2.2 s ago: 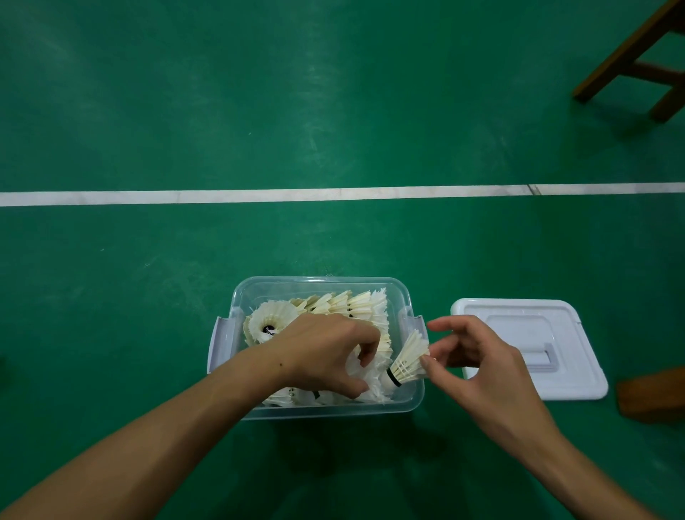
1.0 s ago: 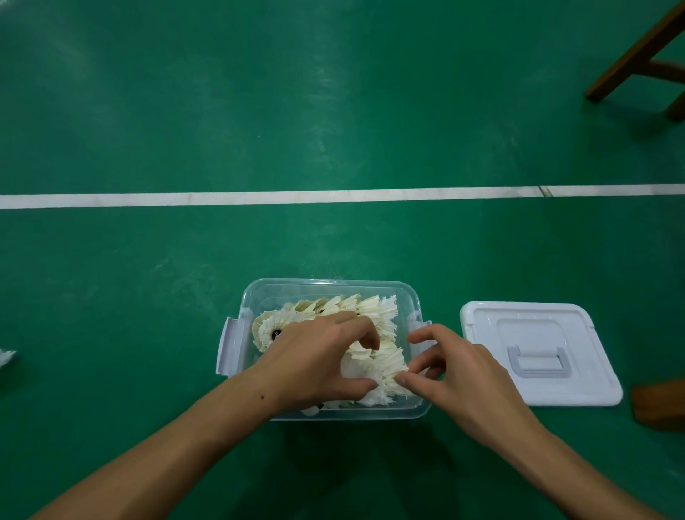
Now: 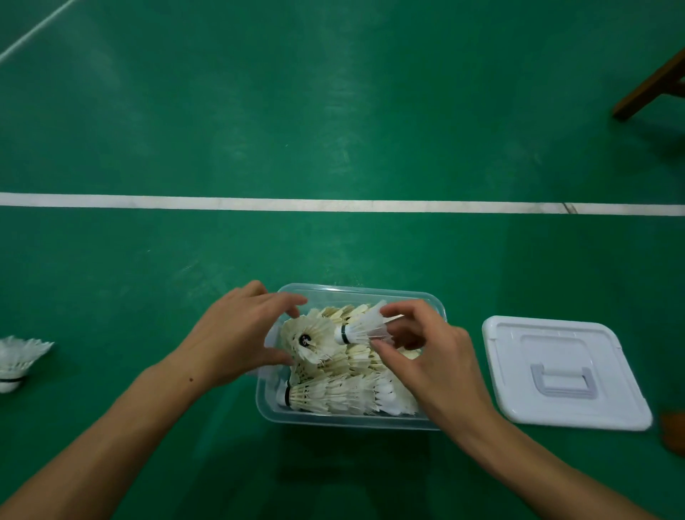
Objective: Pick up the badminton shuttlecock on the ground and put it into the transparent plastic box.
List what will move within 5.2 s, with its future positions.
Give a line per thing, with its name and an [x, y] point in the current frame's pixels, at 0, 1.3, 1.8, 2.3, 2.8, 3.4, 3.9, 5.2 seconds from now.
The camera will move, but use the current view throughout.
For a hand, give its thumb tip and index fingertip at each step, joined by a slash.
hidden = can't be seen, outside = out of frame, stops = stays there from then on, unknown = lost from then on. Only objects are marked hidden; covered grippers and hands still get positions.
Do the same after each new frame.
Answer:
white feather shuttlecock: [363, 327] [335, 345] hidden hidden hidden hidden hidden hidden
white feather shuttlecock: [11, 362] [11, 362] [11, 362] [11, 362] outside [122, 298] [326, 344] [346, 328]
white feather shuttlecock: [34, 352] [34, 352] [34, 352] [34, 352] [33, 363] [216, 286] [392, 313] hidden
left hand: [301, 366]/[313, 300] [332, 350]/[313, 299] [86, 350]/[82, 334] outside outside [102, 331]/[86, 325] [322, 377]/[306, 346] [344, 350]/[330, 324]
right hand: [373, 343]/[383, 315] [361, 329]/[368, 302] [128, 332]/[140, 306] outside/[4, 348] [17, 359]/[7, 331] [205, 297]/[195, 250] [402, 325]/[414, 286] [402, 338]/[401, 296]

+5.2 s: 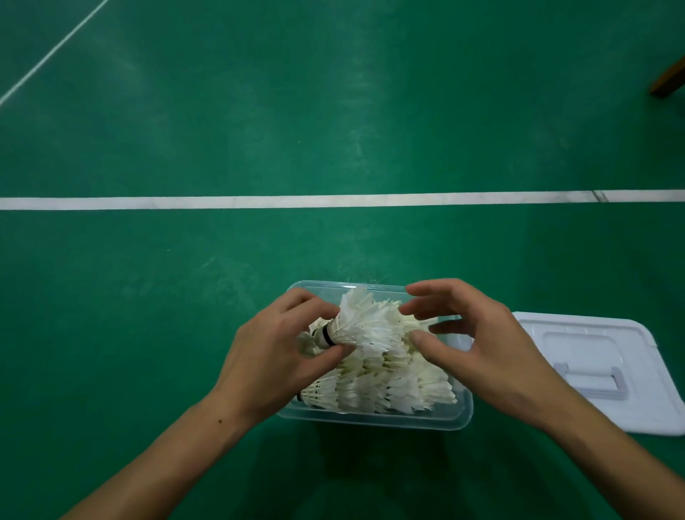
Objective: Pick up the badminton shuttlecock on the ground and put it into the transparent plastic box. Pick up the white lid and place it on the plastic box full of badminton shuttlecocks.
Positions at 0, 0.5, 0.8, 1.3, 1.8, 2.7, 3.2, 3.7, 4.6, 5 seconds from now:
white feather shuttlecock: [355, 325] [444, 293] [413, 324] [378, 336] [372, 333] [372, 333] [380, 333] [374, 335] hidden hidden
white feather shuttlecock: hidden [370, 325] [372, 327] [355, 336] [349, 331] [349, 331] [356, 331] [353, 334] hidden hidden
cream feather shuttlecock: hidden hidden hidden hidden hidden [430, 315] [456, 326] [409, 330] hidden hidden
left hand: [352, 348]/[338, 320] [376, 347]/[360, 299] [363, 355]/[349, 312] [370, 356]/[357, 317] [396, 359]/[356, 262] [376, 367]/[358, 278] [366, 353]/[365, 308] [368, 354]/[367, 308] [446, 326]/[427, 280] [578, 381]/[536, 330]
right hand: [411, 336]/[410, 292] [463, 317]/[481, 276] [428, 341]/[439, 306] [387, 357]/[396, 314] [401, 368]/[415, 288] [450, 345]/[471, 303] [479, 352]/[491, 317] [415, 350]/[424, 321] [518, 331]/[530, 310] [635, 359]/[645, 344]

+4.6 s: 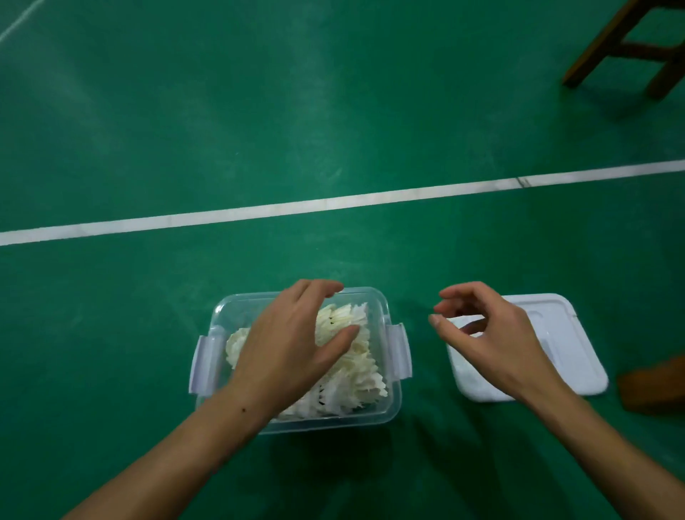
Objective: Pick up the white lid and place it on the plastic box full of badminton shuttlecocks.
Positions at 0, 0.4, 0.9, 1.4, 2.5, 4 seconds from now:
white plastic lid with handle: [527, 345] [527, 345] [523, 348] [515, 282] [294, 358] [302, 344]
left hand: [360, 325]/[344, 283] [499, 360]/[464, 317] [493, 378]/[469, 342] [452, 297]/[425, 255] [209, 359]/[190, 331] [218, 344]/[220, 331]
right hand: [435, 321]/[444, 300] [552, 332]/[561, 317] [564, 357]/[587, 340] [596, 293]/[607, 271] [372, 350]/[387, 327] [375, 324]/[388, 299]

